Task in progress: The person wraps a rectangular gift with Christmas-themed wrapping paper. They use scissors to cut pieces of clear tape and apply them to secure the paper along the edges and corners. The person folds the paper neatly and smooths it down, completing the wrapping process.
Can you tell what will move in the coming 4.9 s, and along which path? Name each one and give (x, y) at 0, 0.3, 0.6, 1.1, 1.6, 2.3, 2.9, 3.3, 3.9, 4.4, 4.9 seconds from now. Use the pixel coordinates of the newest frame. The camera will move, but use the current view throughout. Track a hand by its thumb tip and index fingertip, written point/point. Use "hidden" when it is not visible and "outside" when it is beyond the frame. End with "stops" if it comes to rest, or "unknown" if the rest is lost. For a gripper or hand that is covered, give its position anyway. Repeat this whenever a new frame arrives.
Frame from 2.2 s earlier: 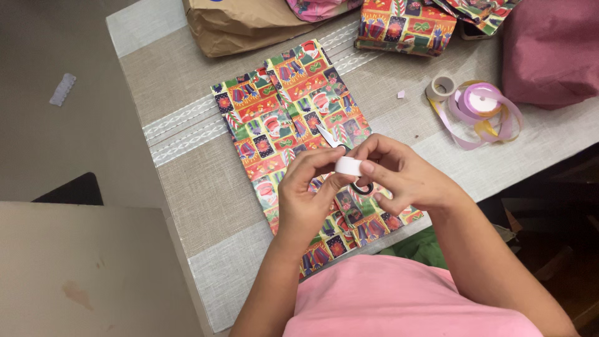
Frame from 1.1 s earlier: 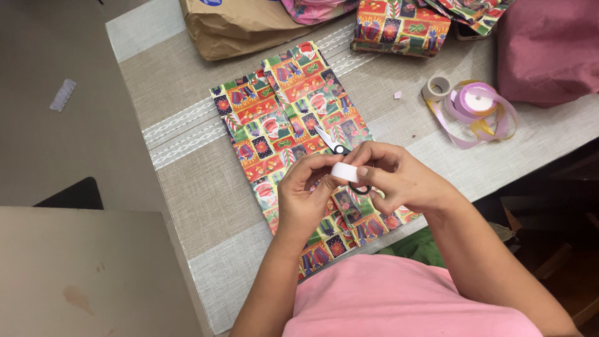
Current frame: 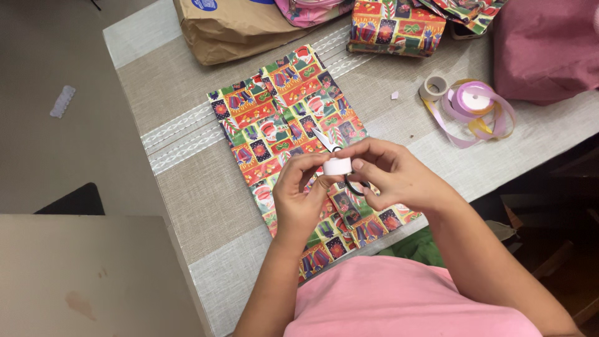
small white roll of clear tape: (337, 167) (333, 167) (332, 169) (341, 169) (348, 169) (341, 165) (339, 175) (318, 174) (295, 170) (305, 183) (309, 183)
black-handled scissors: (338, 152) (338, 152) (338, 152) (338, 152) (338, 152) (338, 152) (338, 152) (340, 155) (368, 176) (354, 187) (351, 187)
left hand: (335, 173)/(325, 158) (332, 171)/(326, 155) (331, 169)/(328, 157) (349, 176)/(353, 155) (350, 182)/(348, 154) (346, 171)/(336, 147) (343, 183)/(340, 164) (324, 182)/(318, 163) (298, 182)/(300, 160) (307, 190)/(312, 166) (311, 193)/(316, 170)
right hand: (355, 164)/(341, 157) (355, 168)/(349, 162) (354, 172)/(350, 159) (354, 158)/(358, 159) (352, 159)/(356, 157) (351, 158)/(354, 157) (343, 163)/(349, 159) (359, 183)/(362, 161) (410, 212)/(368, 169) (433, 220)/(362, 180) (399, 219)/(357, 181)

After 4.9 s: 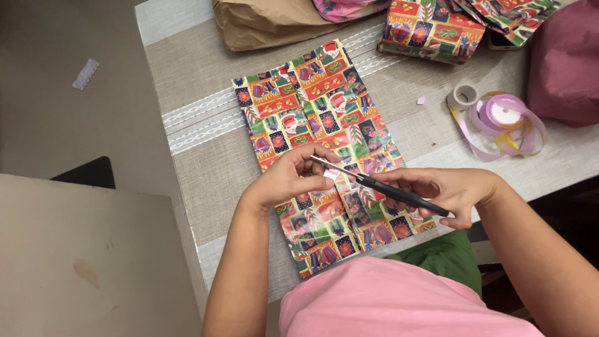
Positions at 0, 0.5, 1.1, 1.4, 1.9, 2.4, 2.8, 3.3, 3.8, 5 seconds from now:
small white roll of clear tape: (329, 175) (331, 175) (334, 175) (335, 176) (382, 140) (404, 142) (420, 144) hidden hidden hidden
black-handled scissors: (373, 183) (374, 183) (375, 183) (377, 183) (432, 127) (447, 129) stops
left hand: (331, 185)/(337, 163) (331, 186)/(338, 164) (333, 186)/(341, 164) (334, 188)/(345, 159) (383, 152)/(375, 115) (418, 151)/(434, 128) (408, 163)/(419, 134) (375, 164)/(383, 135) (308, 110)/(295, 90) (300, 100)/(300, 95)
right hand: (417, 220)/(375, 179) (438, 226)/(374, 180) (441, 223)/(377, 180) (435, 220)/(378, 180) (442, 164)/(437, 131) (455, 161)/(458, 129) (438, 143)/(436, 131) (390, 145)/(394, 136) (331, 92)/(329, 71) (298, 74)/(298, 74)

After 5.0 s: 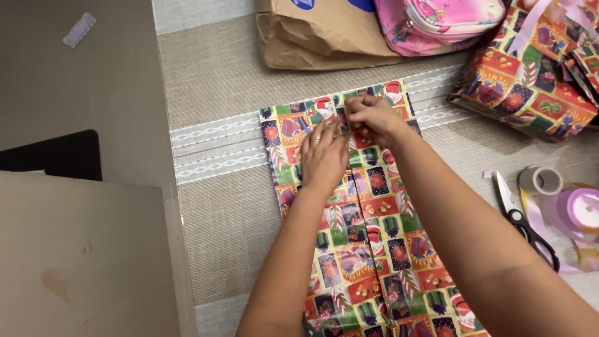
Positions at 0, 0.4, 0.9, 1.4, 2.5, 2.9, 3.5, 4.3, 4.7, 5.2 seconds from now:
left hand: (346, 144)/(346, 137) (346, 143)/(344, 128) (348, 142)/(344, 130) (348, 142)/(344, 130) (347, 145)/(346, 125) (346, 146)/(343, 122) (347, 147)/(352, 117) (341, 132)/(340, 102) (365, 235)/(351, 203) (474, 227)/(481, 219)
right hand: (347, 108)/(347, 106) (347, 113)/(343, 106) (347, 111)/(343, 104) (347, 109)/(344, 106) (346, 104)/(345, 110) (349, 110)/(354, 115) (360, 120)/(362, 104) (350, 133)/(355, 104) (428, 194)/(420, 180) (528, 232)/(526, 216)

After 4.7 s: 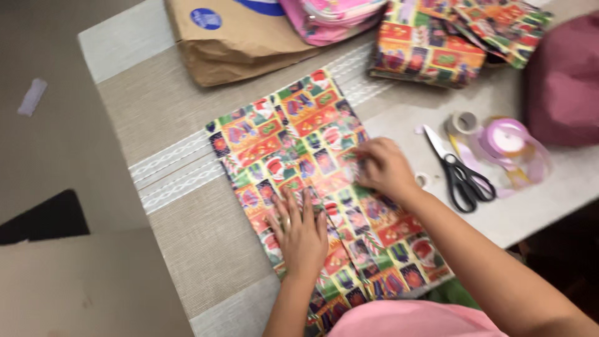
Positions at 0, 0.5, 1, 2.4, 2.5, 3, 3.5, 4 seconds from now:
small white roll of clear tape: (421, 181) (421, 181) (438, 179) (378, 223) (376, 221) (385, 220) (394, 216) (374, 216)
black-handled scissors: (452, 164) (452, 164) (452, 164) (452, 164) (452, 164) (452, 164) (452, 154) (457, 229)
left hand: (324, 213)/(305, 189) (417, 180)/(421, 172) (437, 196)/(430, 186) (393, 234)/(378, 203) (391, 229)/(377, 201) (398, 229)/(386, 207) (403, 228)/(392, 198) (380, 230)/(376, 197)
right hand: (371, 163)/(360, 152) (463, 173)/(458, 159) (446, 205)/(450, 162) (384, 208)/(389, 203) (382, 206)/(388, 201) (394, 213)/(401, 186) (462, 196)/(470, 161) (507, 282)/(447, 222)

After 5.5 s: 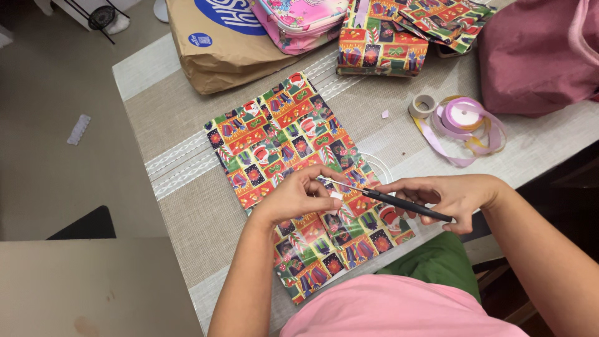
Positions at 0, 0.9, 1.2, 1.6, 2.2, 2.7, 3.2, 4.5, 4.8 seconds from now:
small white roll of clear tape: (335, 197) hidden hidden (378, 145) stops
black-handled scissors: (380, 196) (430, 156) (425, 148) (423, 148) (433, 151) stops
left hand: (338, 205)/(344, 181) (380, 154)/(387, 115) (382, 156)/(388, 123) (374, 155)/(377, 131) (341, 181)/(348, 157) (290, 184)/(271, 163) (279, 191)/(259, 175) (281, 152)/(268, 144) (283, 155)/(270, 139)
right hand: (423, 229)/(374, 191) (443, 187)/(438, 150) (437, 174)/(437, 146) (437, 163)/(435, 146) (354, 157)/(357, 159) (319, 155)/(323, 145) (313, 169)/(309, 139) stops

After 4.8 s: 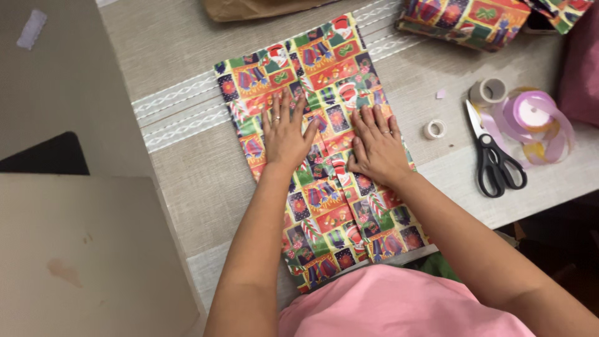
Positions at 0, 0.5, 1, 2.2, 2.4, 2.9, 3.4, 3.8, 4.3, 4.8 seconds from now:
left hand: (317, 121)/(302, 96) (324, 129)/(312, 100) (332, 145)/(310, 97) (331, 148)/(307, 97) (330, 147)/(307, 97) (330, 147)/(305, 104) (331, 146)/(307, 104) (331, 148)/(305, 102) (329, 141)/(309, 98) (316, 131)/(308, 100)
right hand: (356, 146)/(356, 111) (359, 143)/(360, 110) (332, 133)/(326, 119) (319, 124)/(316, 120) (317, 127)/(314, 120) (318, 123)/(316, 112) (317, 123)/(317, 116) (317, 124)/(317, 111) (319, 125)/(315, 113) (363, 168)/(359, 139)

